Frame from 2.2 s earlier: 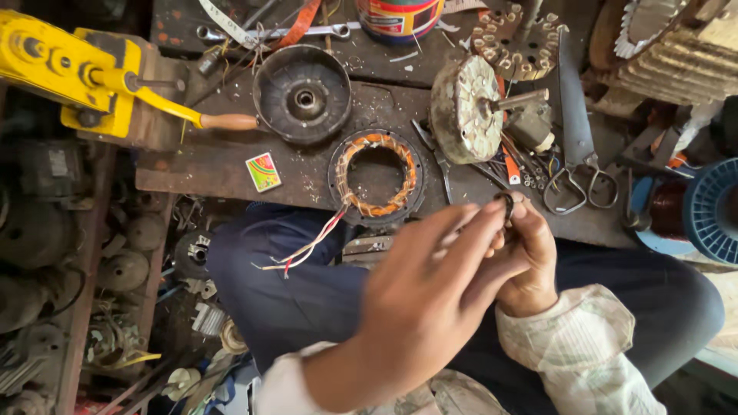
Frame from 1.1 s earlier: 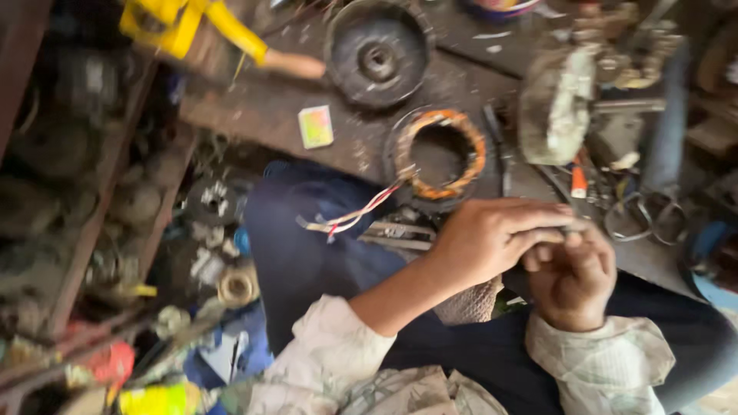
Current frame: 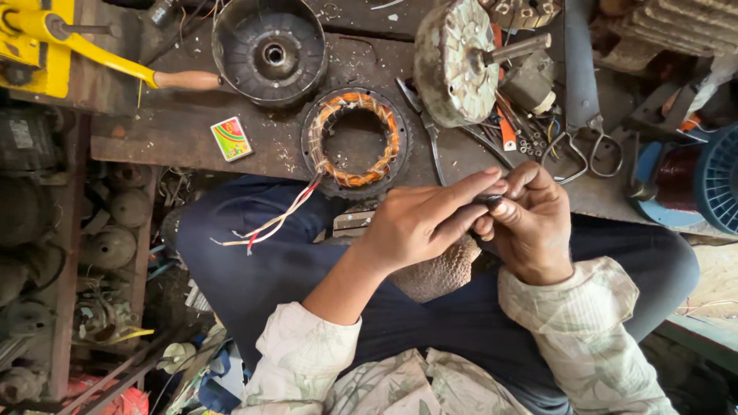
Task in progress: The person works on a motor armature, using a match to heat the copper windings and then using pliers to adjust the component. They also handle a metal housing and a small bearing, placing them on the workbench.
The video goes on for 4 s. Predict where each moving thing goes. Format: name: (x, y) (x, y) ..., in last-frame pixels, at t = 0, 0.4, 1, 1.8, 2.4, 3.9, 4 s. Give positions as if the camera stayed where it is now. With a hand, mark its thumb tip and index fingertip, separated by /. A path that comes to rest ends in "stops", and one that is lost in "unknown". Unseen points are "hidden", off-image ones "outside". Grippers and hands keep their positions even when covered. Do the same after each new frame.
small metal bearing: (490, 202) (490, 212) hidden hidden (514, 190) (434, 161) (430, 162)
rotor with shaft and end cover: (458, 63) (458, 63) (458, 63) (458, 63) (434, 61) (371, 137) (370, 138)
left hand: (481, 216)/(490, 175) (481, 223)/(491, 202) (473, 213)/(483, 193) (476, 228)/(485, 200) (497, 78)/(500, 36) (278, 131)/(292, 106) (279, 136)/(297, 111)
right hand: (501, 203)/(509, 191) (498, 209)/(498, 197) (491, 198)/(485, 188) (485, 213)/(478, 197) (517, 207)/(530, 180) (435, 175)/(455, 155) (434, 178)/(452, 160)

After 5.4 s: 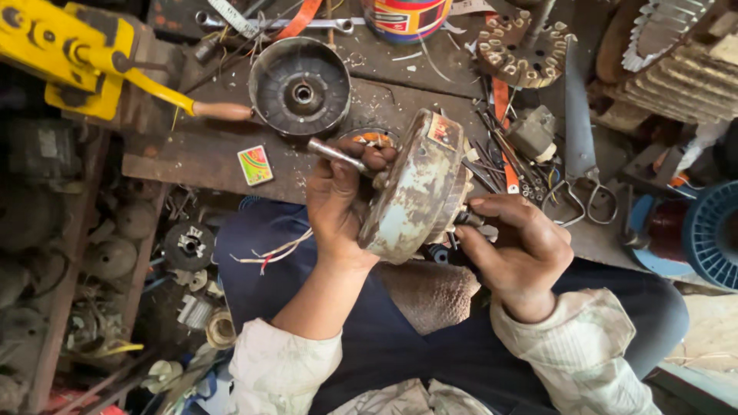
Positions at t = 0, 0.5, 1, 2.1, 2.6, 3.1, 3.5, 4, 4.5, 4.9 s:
small metal bearing: (466, 218) (479, 230) (489, 230) (466, 224) (462, 188) hidden hidden hidden hidden hidden
rotor with shaft and end cover: (417, 188) (432, 198) (446, 198) (426, 205) (418, 180) (464, 206) (472, 109) (422, 56) (416, 74) (416, 74)
copper-wound stator with lead wires: (369, 141) (369, 141) (369, 141) (369, 141) (369, 141) (369, 141) (369, 141) (369, 141) (369, 141) (366, 171)
left hand: (342, 170)/(362, 154) (352, 176)/(371, 158) (366, 169)/(391, 144) (369, 178)/(425, 169) (360, 161)/(403, 154) (422, 174)/(458, 159) (436, 175)/(398, 125) (209, 105)/(209, 94) (295, 151)/(283, 114) (294, 142)/(278, 127)
right hand: (462, 229)/(486, 207) (468, 234)/(495, 214) (439, 271)/(510, 176) (431, 271)/(478, 179) (552, 253)/(512, 250) (464, 247)/(491, 177) (458, 146)/(483, 101) (446, 97)/(426, 64) (430, 133)/(426, 106) (378, 224)/(360, 193)

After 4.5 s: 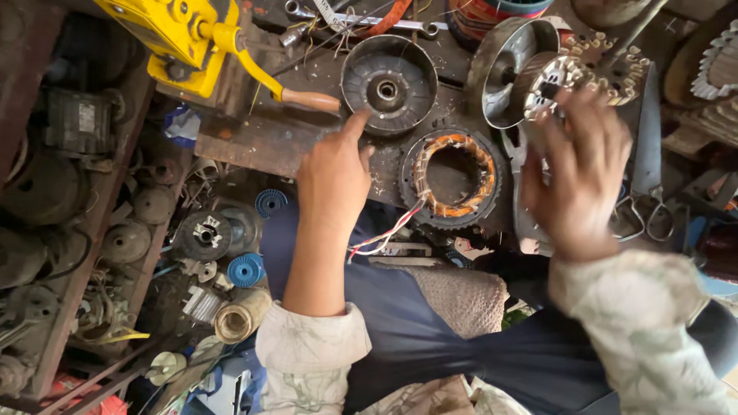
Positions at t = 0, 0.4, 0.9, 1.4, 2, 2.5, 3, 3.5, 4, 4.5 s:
bowl-shaped metal motor housing: (389, 84) (374, 87) (381, 108) (500, 230) (406, 299) (298, 283) (315, 268) (353, 267) (355, 262) (360, 259)
copper-wound stator with lead wires: (452, 176) (434, 174) (436, 176) stops
left hand: (372, 148)/(365, 110) (368, 139)/(355, 122) (330, 170)/(324, 151) (416, 237)/(415, 192) (374, 246)/(411, 216) (275, 261)/(293, 223) (295, 255)/(307, 218) (319, 250)/(335, 219) (341, 242)/(340, 213) (319, 244)/(339, 200)
right hand: (524, 142)/(534, 115) (443, 228)/(433, 195) (429, 243)/(443, 191) (510, 300)/(548, 223) (418, 364)/(453, 359) (426, 309)/(389, 291) (386, 249)/(373, 232) (361, 249)/(356, 232) (354, 243)/(351, 228) (348, 238)/(358, 229)

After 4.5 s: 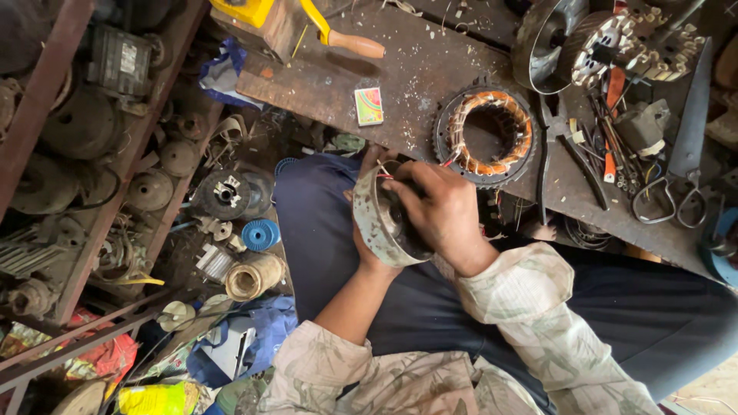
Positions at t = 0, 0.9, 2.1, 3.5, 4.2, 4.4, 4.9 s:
bowl-shaped metal motor housing: (392, 214) (393, 217) (403, 222) (480, 129) stops
copper-wound stator with lead wires: (487, 134) (487, 134) (487, 134) (477, 153) stops
left hand: (357, 190)/(380, 152) (385, 195)/(391, 162) (365, 191)/(402, 159) (449, 190)/(411, 135) (433, 169)/(416, 107) (436, 169)/(424, 107) (435, 169)/(422, 118)
right hand: (390, 185)/(402, 177) (392, 182)/(405, 181) (415, 206)/(426, 189) (514, 122)/(525, 81) (480, 190)/(509, 107) (486, 193)/(519, 115) (472, 198)/(519, 118)

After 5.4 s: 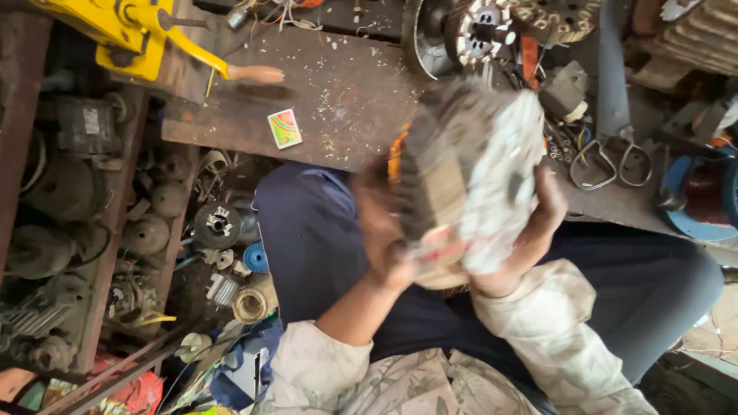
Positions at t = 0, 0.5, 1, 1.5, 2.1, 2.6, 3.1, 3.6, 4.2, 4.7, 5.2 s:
bowl-shaped metal motor housing: (484, 184) (394, 189) (412, 181) (413, 184) (412, 188) (407, 187) (390, 187) (396, 196) stops
copper-wound stator with lead wires: (417, 167) (365, 162) (370, 163) (376, 155) (374, 163) (371, 162) (342, 165) (349, 174) (352, 175) (352, 172) (366, 145)
left hand: (414, 236)/(380, 152) (320, 201)/(358, 155) (326, 191)/(375, 160) (356, 191)/(378, 160) (349, 199)/(373, 179) (358, 209)/(374, 179) (301, 171)/(362, 145) (311, 172)/(382, 147) (321, 171)/(386, 153) (324, 169)/(387, 152) (304, 179)/(365, 149)
right hand: (444, 245)/(541, 174) (390, 253)/(443, 185) (394, 233)/(428, 170) (379, 239)/(428, 175) (381, 233)/(426, 184) (371, 236)/(421, 181) (367, 256)/(384, 165) (369, 247)/(387, 181) (376, 244)/(388, 184) (379, 246)/(389, 183) (377, 253)/(415, 213)

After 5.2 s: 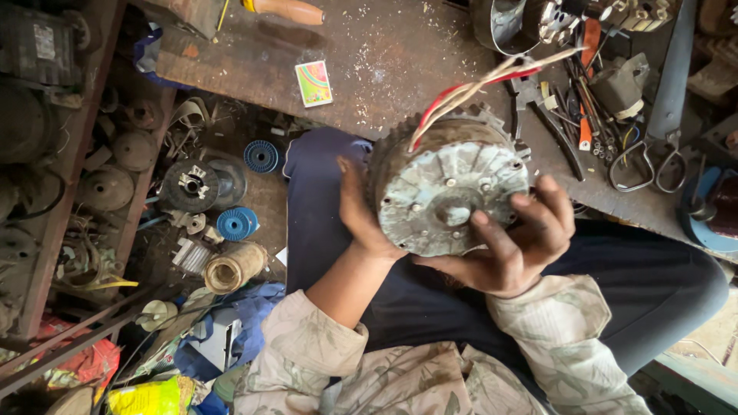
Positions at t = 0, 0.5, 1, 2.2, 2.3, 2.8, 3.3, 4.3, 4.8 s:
bowl-shaped metal motor housing: (452, 194) (448, 199) (446, 188) (476, 218) (486, 218) (528, 244) (476, 159) (459, 127) (461, 126)
copper-wound stator with lead wires: (432, 129) (440, 131) (437, 118) (455, 171) (470, 171) (532, 203) (462, 106) (463, 110) (469, 119)
left hand: (341, 157)/(416, 131) (338, 158)/(413, 129) (343, 158)/(399, 130) (388, 194)/(434, 168) (405, 207)/(435, 153) (506, 286)/(493, 190) (489, 168)/(491, 141) (473, 180)/(401, 94) (438, 177)/(404, 83)
right hand: (416, 251)/(481, 215) (415, 253)/(466, 229) (413, 251)/(488, 210) (582, 169)/(538, 150) (589, 174)/(551, 158) (651, 231)/(580, 192) (535, 179)/(557, 158) (451, 259)/(448, 240) (613, 50)/outside

